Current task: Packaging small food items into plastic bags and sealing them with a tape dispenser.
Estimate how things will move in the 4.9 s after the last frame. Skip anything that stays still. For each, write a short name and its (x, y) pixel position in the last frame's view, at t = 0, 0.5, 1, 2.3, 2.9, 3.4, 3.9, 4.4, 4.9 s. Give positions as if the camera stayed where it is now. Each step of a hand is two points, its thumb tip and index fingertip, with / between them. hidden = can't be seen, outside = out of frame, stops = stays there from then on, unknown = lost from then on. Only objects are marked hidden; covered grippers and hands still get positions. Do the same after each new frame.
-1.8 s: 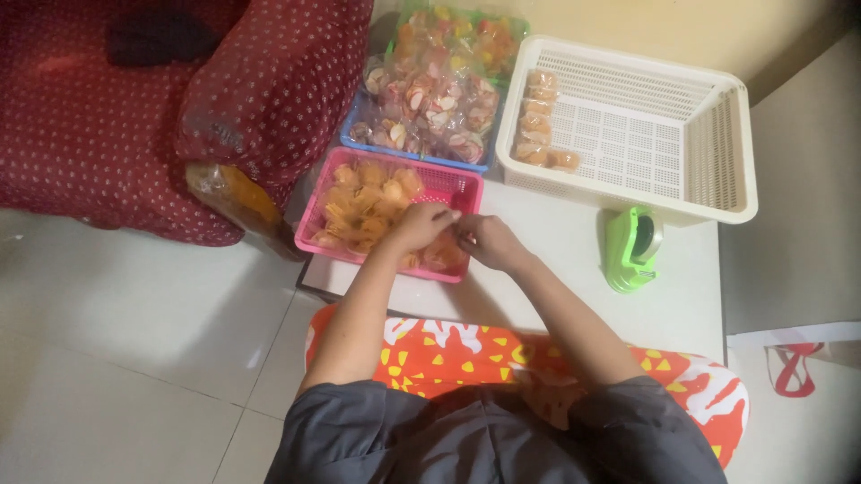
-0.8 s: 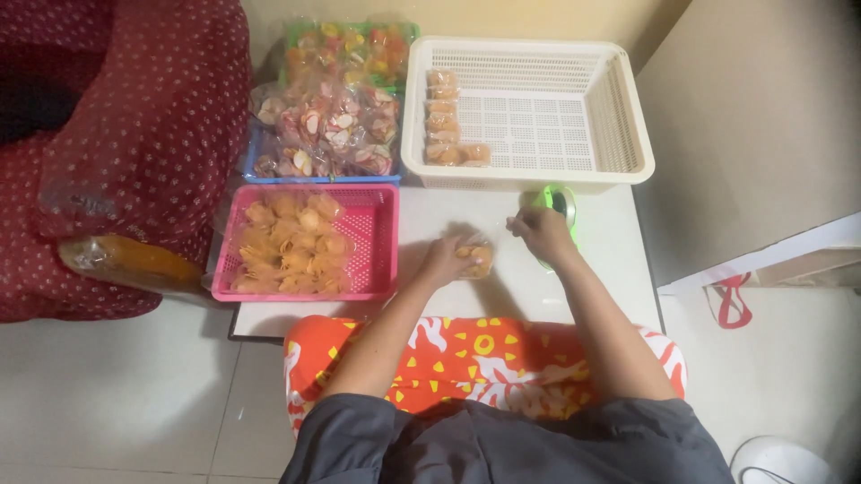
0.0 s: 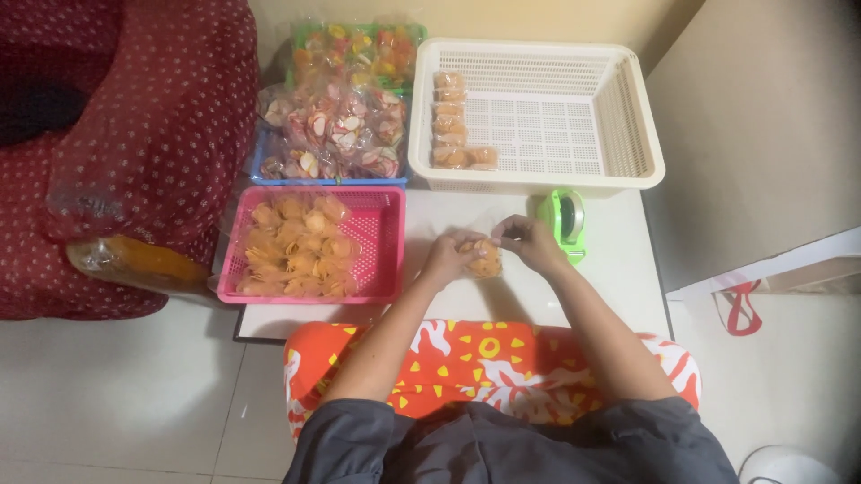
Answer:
left hand: (486, 254)/(483, 238) (468, 220)/(480, 223) (482, 232)/(469, 224) (457, 248)/(457, 245) (451, 238)/(450, 240) (455, 254)/(453, 254) (456, 266)/(453, 268) (457, 265)/(453, 268) (458, 256)/(456, 256)
right hand: (496, 243)/(497, 233) (502, 228)/(501, 229) (495, 237)/(496, 238) (494, 251)/(494, 238) (493, 240)/(492, 242) (493, 253)/(493, 253) (495, 266)/(494, 262) (496, 266)/(496, 263) (502, 258)/(502, 255)

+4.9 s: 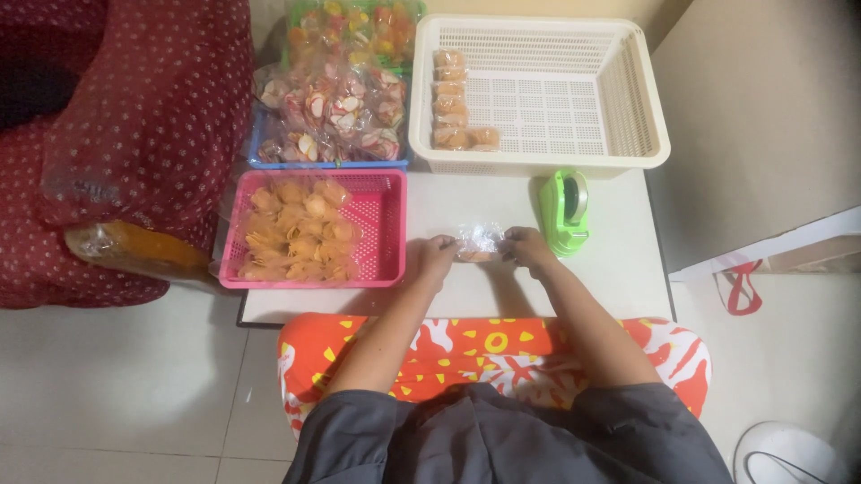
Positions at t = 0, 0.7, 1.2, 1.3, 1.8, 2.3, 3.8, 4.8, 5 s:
left hand: (458, 244)/(455, 244) (456, 239)/(455, 238) (465, 243)/(460, 243) (465, 243)/(460, 244) (464, 240)/(463, 239) (472, 245)/(467, 233) (476, 246)/(471, 241) (478, 239)/(478, 235) (482, 242)/(481, 236)
right hand: (502, 246)/(503, 243) (499, 242)/(500, 241) (490, 237)/(492, 234) (489, 239)/(489, 235) (487, 239)/(485, 236) (483, 243)/(481, 241) (485, 235)/(484, 220) (496, 232)/(496, 226) (492, 234)/(492, 229)

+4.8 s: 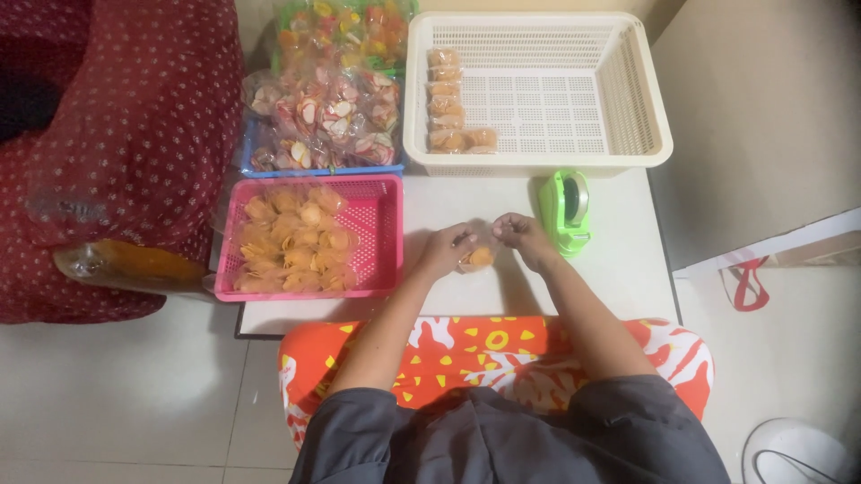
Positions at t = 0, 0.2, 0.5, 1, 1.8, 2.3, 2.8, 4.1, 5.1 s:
right hand: (493, 232)/(493, 227) (489, 235)/(488, 230) (484, 237)/(483, 235) (489, 239)/(488, 229) (486, 247)/(486, 245) (492, 251)/(491, 242) (487, 239)/(488, 231) (488, 245)/(488, 236) (489, 243)/(487, 244)

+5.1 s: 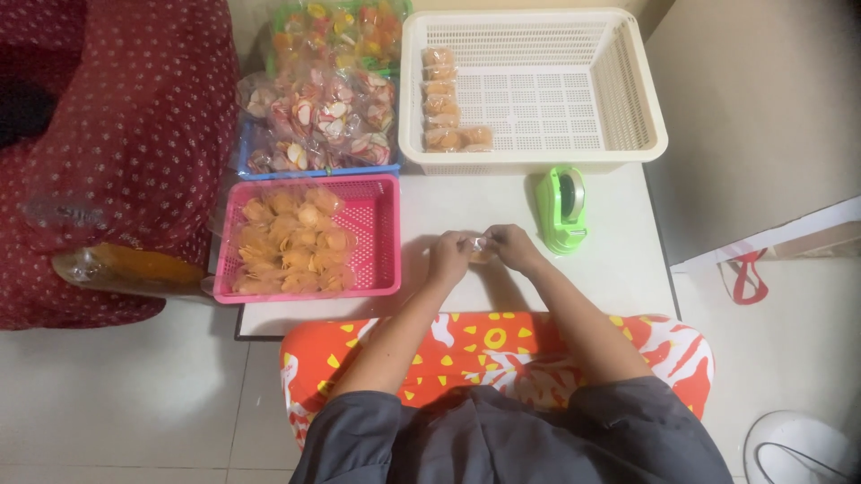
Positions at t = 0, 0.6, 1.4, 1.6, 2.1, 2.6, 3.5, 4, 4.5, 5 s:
small clear bag of orange chips: (479, 250) (478, 255) (473, 256) (479, 242) (485, 227) (483, 228) (487, 232) stops
left hand: (473, 242)/(470, 244) (468, 250)/(463, 253) (465, 252)/(459, 245) (465, 248)/(457, 230) (477, 237)/(469, 215) (479, 239)/(474, 220) (483, 244)/(482, 224) stops
right hand: (486, 242)/(484, 244) (487, 250)/(485, 250) (481, 261)/(484, 244) (482, 250)/(489, 235) (486, 232)/(496, 223) (488, 234)/(496, 223) (590, 226)/(584, 221) (578, 218)/(577, 220) (585, 231)/(583, 233) (582, 239)/(577, 241)

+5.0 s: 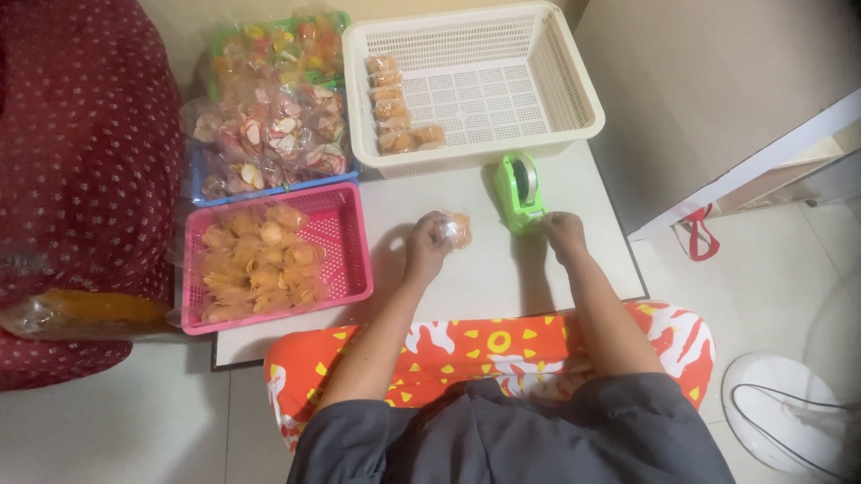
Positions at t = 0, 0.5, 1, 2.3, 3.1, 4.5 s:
small clear bag of orange chips: (453, 230) (454, 232) (452, 235) (458, 236) (463, 237) (431, 224)
strip of clear tape: (537, 218) (539, 225) (491, 237) hidden hidden hidden
left hand: (451, 243)/(448, 225) (453, 243)/(449, 226) (451, 247)/(451, 227) (452, 251)/(462, 235) (459, 238)/(460, 227) (446, 226)/(431, 214)
right hand: (544, 225)/(540, 227) (550, 227)/(546, 228) (492, 241)/(488, 237) (468, 244)/(471, 204) (467, 236)/(477, 213) (454, 240)/(448, 214)

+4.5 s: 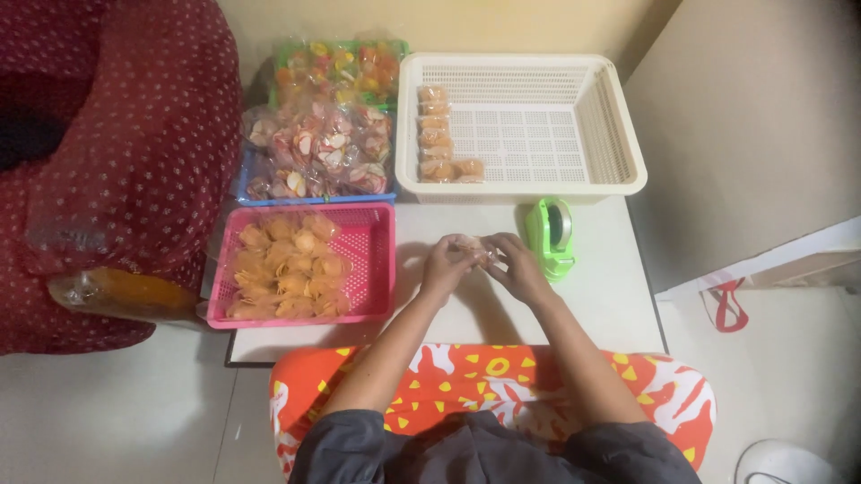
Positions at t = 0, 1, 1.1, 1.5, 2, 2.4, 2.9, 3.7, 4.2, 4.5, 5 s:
small clear bag of orange chips: (474, 250) (468, 127) (461, 132) (450, 134) (447, 130) stops
small clear bag of orange chips: (334, 266) (334, 266) (334, 266) (334, 266) (334, 266) (334, 266) (334, 266) (354, 229) (404, 223) (453, 240) (459, 243)
left hand: (478, 252)/(464, 238) (451, 133)/(456, 117) (450, 138)/(454, 118) (441, 126)/(444, 126) (436, 141)/(449, 133) (386, 182)/(391, 171) (326, 218)/(328, 207) (317, 228)/(326, 214) (401, 241)/(386, 188) (458, 249)/(454, 221) (462, 246)/(457, 223)
right hand: (485, 267)/(483, 241) (484, 125)/(477, 115) (476, 131)/(469, 123) (463, 139)/(458, 132) (461, 130)/(456, 123) (416, 143)/(409, 135) (362, 218)/(355, 211) (347, 214)/(341, 211) (409, 204)/(407, 199) (467, 219)/(468, 194) (473, 233)/(477, 231)

